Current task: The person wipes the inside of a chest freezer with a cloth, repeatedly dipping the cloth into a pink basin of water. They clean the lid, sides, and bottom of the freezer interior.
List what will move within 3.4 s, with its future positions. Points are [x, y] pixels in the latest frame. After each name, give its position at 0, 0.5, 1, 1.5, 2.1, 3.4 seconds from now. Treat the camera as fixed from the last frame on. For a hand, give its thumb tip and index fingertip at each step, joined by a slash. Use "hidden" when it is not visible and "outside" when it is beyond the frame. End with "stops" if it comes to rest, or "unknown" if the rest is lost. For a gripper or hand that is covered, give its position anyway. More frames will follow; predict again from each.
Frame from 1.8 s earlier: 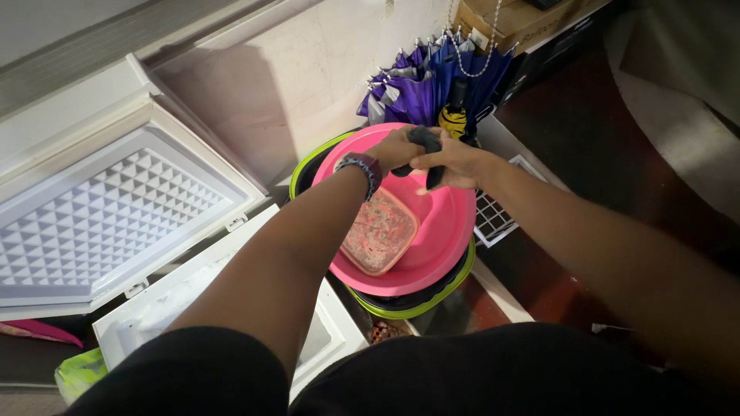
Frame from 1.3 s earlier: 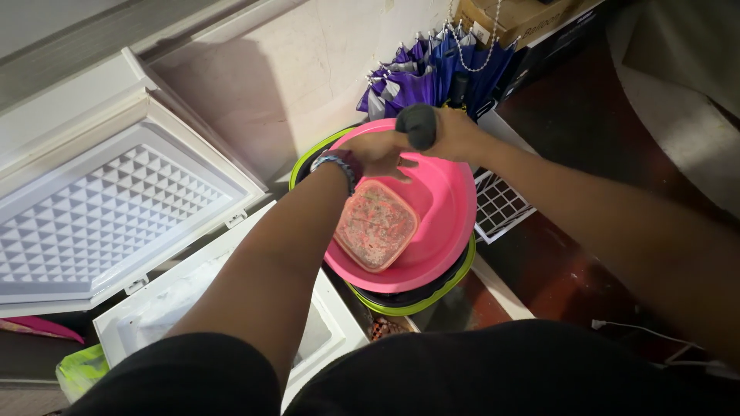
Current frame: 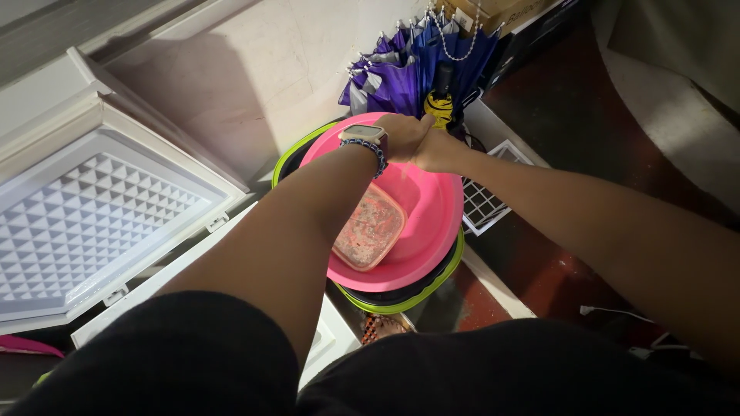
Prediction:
yellow and dark grey cleaning cloth: hidden [438, 170] [428, 158] [417, 145] [320, 210] [196, 298]
left hand: [416, 148]/[420, 127] [428, 139]/[439, 128] [441, 130]/[455, 123] [403, 148]/[429, 113] [297, 200]/[306, 195] outside
right hand: [414, 156]/[419, 157] [410, 157]/[428, 153] [413, 146]/[436, 149] [425, 151]/[420, 146] [345, 165]/[336, 174] [212, 281]/[187, 282]

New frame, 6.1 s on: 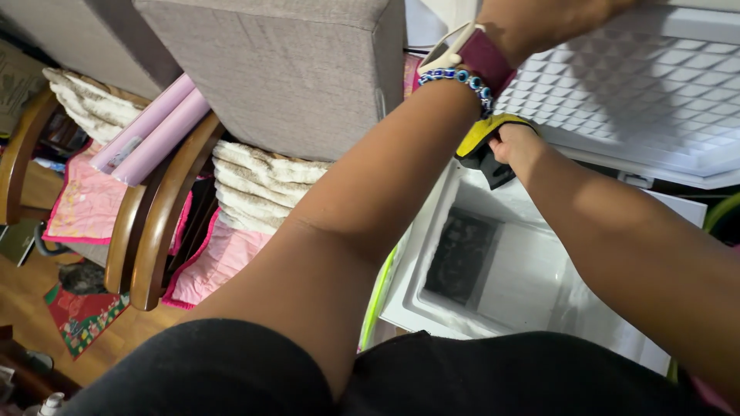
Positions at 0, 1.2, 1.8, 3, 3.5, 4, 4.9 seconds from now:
yellow and dark grey cleaning cloth: [488, 143] hidden outside outside outside outside outside

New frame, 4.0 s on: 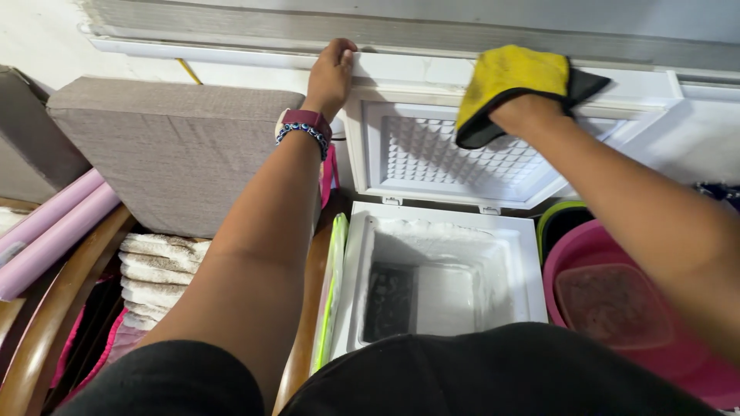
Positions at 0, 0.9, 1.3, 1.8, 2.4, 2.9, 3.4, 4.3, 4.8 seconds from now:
yellow and dark grey cleaning cloth: [520, 86] [647, 100] [639, 106] [640, 102] stops
left hand: [346, 49]/[352, 49] [446, 65]/[437, 64] [461, 83]/[457, 83] [444, 71]/[438, 69] [438, 78]/[431, 75] [449, 72]/[426, 66] [430, 80]/[424, 86] [438, 68]/[443, 82] [459, 74]/[442, 76]
right hand: [480, 85]/[491, 84] [625, 92]/[628, 87] [616, 98]/[621, 97] [602, 110]/[615, 103] [612, 111]/[617, 105] [617, 112]/[617, 106] [620, 109]/[618, 104] [616, 110]/[617, 107] [611, 109]/[614, 107]

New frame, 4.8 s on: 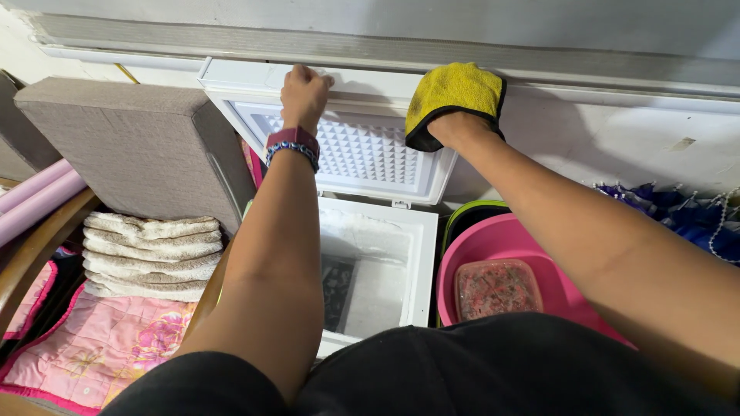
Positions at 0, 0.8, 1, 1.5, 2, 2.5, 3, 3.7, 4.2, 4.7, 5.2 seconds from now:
left hand: [327, 78]/[316, 80] [320, 64]/[321, 76] [319, 65]/[327, 76] [316, 78]/[322, 83] [323, 78]/[325, 85] [349, 81]/[329, 90] [357, 92]/[331, 94] [340, 84]/[331, 85] [329, 80]/[324, 82] [323, 73]/[328, 59] [337, 72]/[339, 73]

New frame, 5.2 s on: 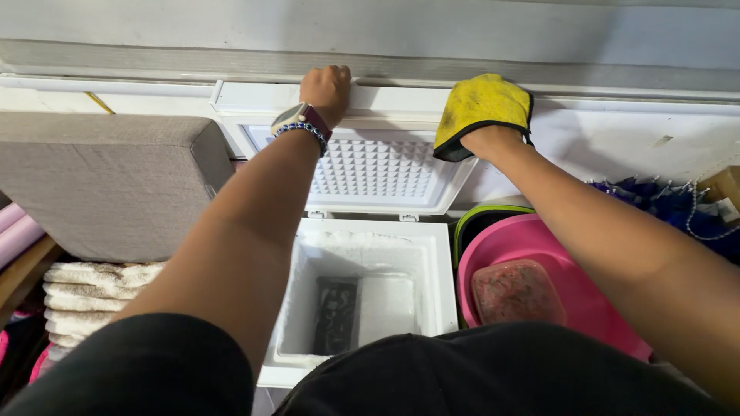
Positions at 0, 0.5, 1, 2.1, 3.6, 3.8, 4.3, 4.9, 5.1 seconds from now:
yellow and dark grey cleaning cloth: [484, 110] [424, 105] [405, 100] [423, 90] [444, 94] [447, 99] [444, 103] stops
left hand: [343, 80]/[343, 81] [345, 71]/[348, 72] [350, 81]/[352, 78] [352, 61]/[352, 61] [360, 111]/[366, 114] [368, 113]/[353, 118] [347, 74]/[340, 89] [291, 69]/[288, 63] [315, 94]/[313, 83]
right hand: [462, 117]/[466, 111] [388, 109]/[395, 105] [385, 92]/[377, 83] [394, 81]/[398, 77] [413, 105]/[417, 93] [414, 108]/[419, 97] [411, 109]/[413, 98] stops

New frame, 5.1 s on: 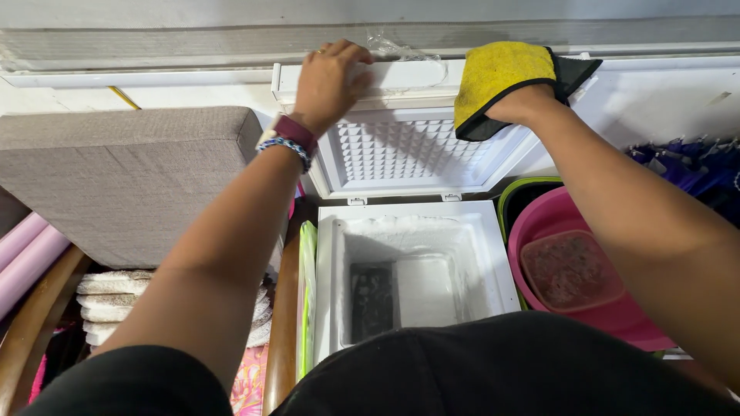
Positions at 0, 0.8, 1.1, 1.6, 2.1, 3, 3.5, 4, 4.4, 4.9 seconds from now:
yellow and dark grey cleaning cloth: [511, 79] [463, 85] [372, 87] [397, 205] [495, 220] [370, 223] [346, 227] [328, 253] [330, 304] [334, 343]
left hand: [368, 76]/[366, 64] [301, 75]/[281, 57] [274, 90]/[277, 64] [271, 172]/[245, 135] [297, 280]/[305, 250] [305, 307]/[321, 289] [290, 311]/[299, 291] [291, 315]/[299, 295] [307, 316]/[320, 290] [318, 356]/[323, 336]
right hand: [469, 90]/[477, 79] [425, 95]/[418, 70] [333, 95]/[331, 73] [390, 213]/[382, 190] [490, 215]/[494, 204] [356, 233]/[356, 227] [333, 234]/[326, 227] [319, 282]/[311, 271] [324, 347]/[317, 343] [317, 370]/[307, 356]

